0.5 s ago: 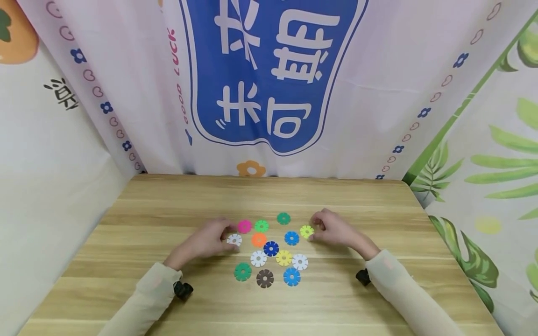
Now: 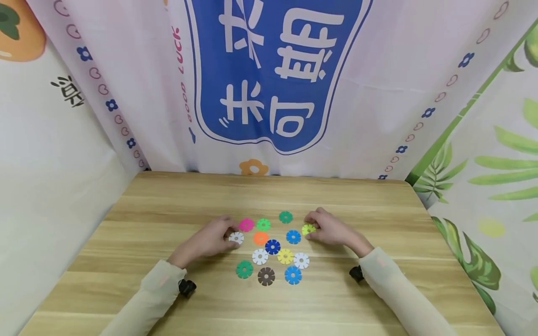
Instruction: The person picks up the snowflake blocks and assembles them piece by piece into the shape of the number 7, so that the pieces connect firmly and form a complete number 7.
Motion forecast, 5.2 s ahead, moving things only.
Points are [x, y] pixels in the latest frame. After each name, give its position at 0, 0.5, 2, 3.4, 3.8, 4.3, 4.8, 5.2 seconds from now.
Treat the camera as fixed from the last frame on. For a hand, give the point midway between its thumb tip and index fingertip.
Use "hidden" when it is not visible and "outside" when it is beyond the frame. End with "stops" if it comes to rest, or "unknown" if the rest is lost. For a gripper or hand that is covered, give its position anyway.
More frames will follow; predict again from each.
white snowflake block: [236, 238] [236, 239] [264, 237] [271, 247] [271, 247] [271, 247] [266, 248] [266, 248]
lime yellow snowflake block: [308, 230] [312, 232] [289, 236] [283, 247] [281, 247] [281, 248] [277, 247] [277, 248]
left hand: [233, 238] [232, 240] [253, 235] [262, 245] [262, 246] [263, 246] [258, 246] [258, 246]
right hand: [299, 229] [302, 234] [286, 237] [279, 248] [278, 250] [278, 252] [292, 258] [292, 261]

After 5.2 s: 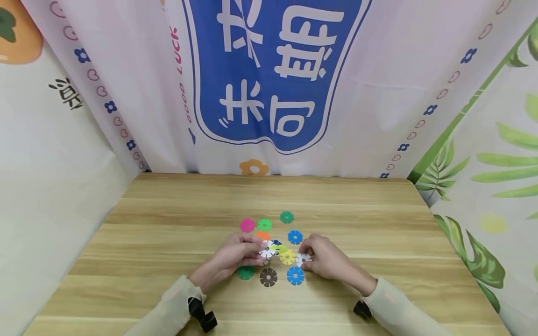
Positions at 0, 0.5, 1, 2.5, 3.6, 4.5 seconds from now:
white snowflake block: [267, 248] [266, 250] [266, 248] [269, 250] [262, 246] [252, 244]
lime yellow snowflake block: [278, 248] [277, 250] [277, 248] [280, 250] [272, 244] [263, 243]
white snowflake block: [303, 259] [305, 259] [306, 263] [291, 248] [283, 244] [274, 243]
left hand: [259, 247] [259, 247] [259, 246] [261, 250] [252, 243] [245, 241]
right hand: [293, 261] [293, 261] [298, 259] [288, 247] [282, 259] [285, 278]

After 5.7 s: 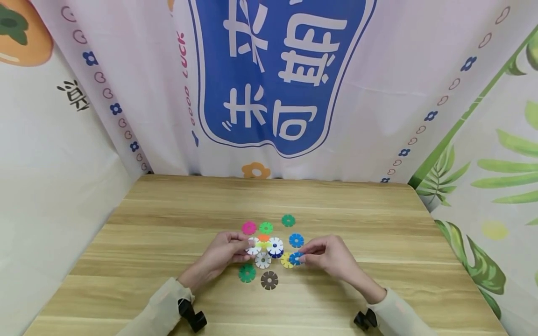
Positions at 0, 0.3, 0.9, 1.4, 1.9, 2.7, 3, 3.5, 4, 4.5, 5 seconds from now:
light blue snowflake block: [296, 259] [296, 246] [294, 243] [293, 245] [293, 247] [280, 248] [280, 247] [280, 244] [283, 242] stops
right hand: [292, 258] [294, 248] [291, 245] [289, 248] [290, 252] [285, 239] [285, 240] [294, 246] stops

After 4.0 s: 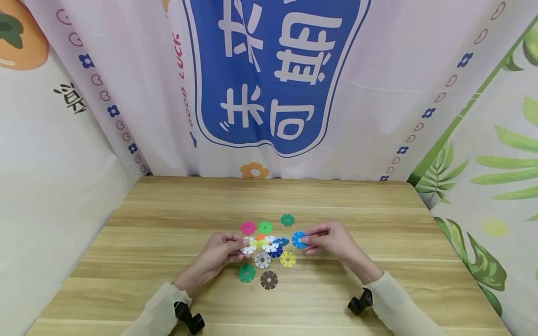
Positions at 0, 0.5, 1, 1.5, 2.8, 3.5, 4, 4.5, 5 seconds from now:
white snowflake block: [248, 245] [250, 245] [250, 247] [253, 249] [258, 287] [254, 295] [248, 292] [251, 290] [252, 291]
lime yellow snowflake block: [259, 244] [260, 244] [261, 245] [263, 247] [267, 276] [261, 281] [253, 278] stops
white snowflake block: [270, 244] [271, 244] [271, 245] [274, 247] [274, 266] [266, 270] [256, 265] stops
light blue snowflake block: [282, 242] [282, 242] [283, 244] [285, 245] [281, 256] [271, 259] [260, 254] stops
light blue snowflake block: [300, 240] [298, 241] [298, 243] [295, 243] [288, 247] [275, 249] [263, 245] stops
left hand: [241, 243] [242, 243] [243, 244] [245, 246] [265, 248] [263, 250] [251, 247] stops
right hand: [296, 239] [294, 240] [293, 242] [292, 242] [281, 243] [279, 231] [281, 216] [279, 221] [280, 224]

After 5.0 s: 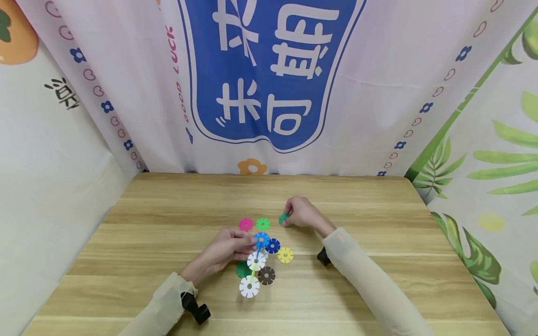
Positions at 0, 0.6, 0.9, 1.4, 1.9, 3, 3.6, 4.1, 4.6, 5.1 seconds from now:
dark green snowflake block: [284, 218] [281, 233] [280, 238] [278, 239] [275, 242] [272, 244] [263, 242] [264, 241] stops
yellow snowflake block: [285, 255] [285, 255] [285, 255] [285, 255] [285, 255] [285, 255] [284, 254] [285, 255] [285, 257] [284, 242]
right hand: [277, 221] [277, 231] [277, 237] [274, 241] [272, 244] [270, 249] [275, 257] [278, 258] [279, 256] [280, 240]

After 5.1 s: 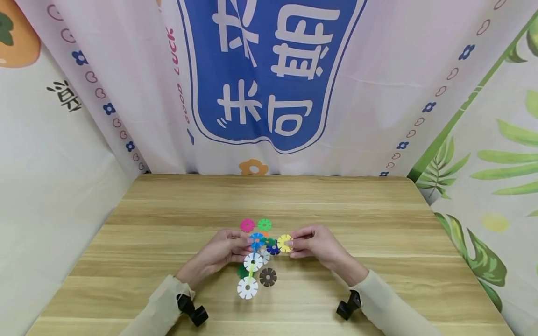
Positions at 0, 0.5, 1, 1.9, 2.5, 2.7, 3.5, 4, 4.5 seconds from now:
white snowflake block: [247, 287] [248, 289] [248, 294] [236, 285] [232, 279] [234, 279] [238, 280] [246, 284] [245, 286]
lime yellow snowflake block: [250, 273] [252, 275] [252, 280] [239, 270] [234, 266] [234, 266] [239, 267] [248, 271] [249, 273]
white snowflake block: [253, 261] [254, 263] [254, 267] [240, 259] [234, 254] [235, 255] [239, 257] [249, 259] [250, 261]
light blue snowflake block: [255, 250] [256, 251] [257, 256] [242, 248] [235, 244] [236, 245] [240, 245] [250, 247] [252, 249]
light blue snowflake block: [256, 241] [258, 242] [258, 245] [243, 238] [236, 233] [236, 234] [240, 236] [250, 238] [253, 239]
dark green snowflake block: [269, 242] [270, 242] [269, 245] [254, 238] [247, 232] [247, 233] [252, 234] [262, 237] [264, 239]
yellow snowflake block: [285, 244] [285, 243] [281, 247] [265, 239] [258, 232] [258, 233] [263, 235] [274, 237] [275, 240]
dark blue snowflake block: [273, 249] [273, 249] [273, 249] [273, 249] [274, 246] [274, 248] [283, 236] [289, 237] [288, 240]
left hand: [246, 243] [246, 243] [246, 248] [231, 241] [224, 236] [224, 237] [230, 239] [239, 241] [243, 242]
right hand: [281, 241] [280, 242] [277, 247] [271, 239] [268, 246] [268, 248] [280, 234] [285, 239] [284, 244]

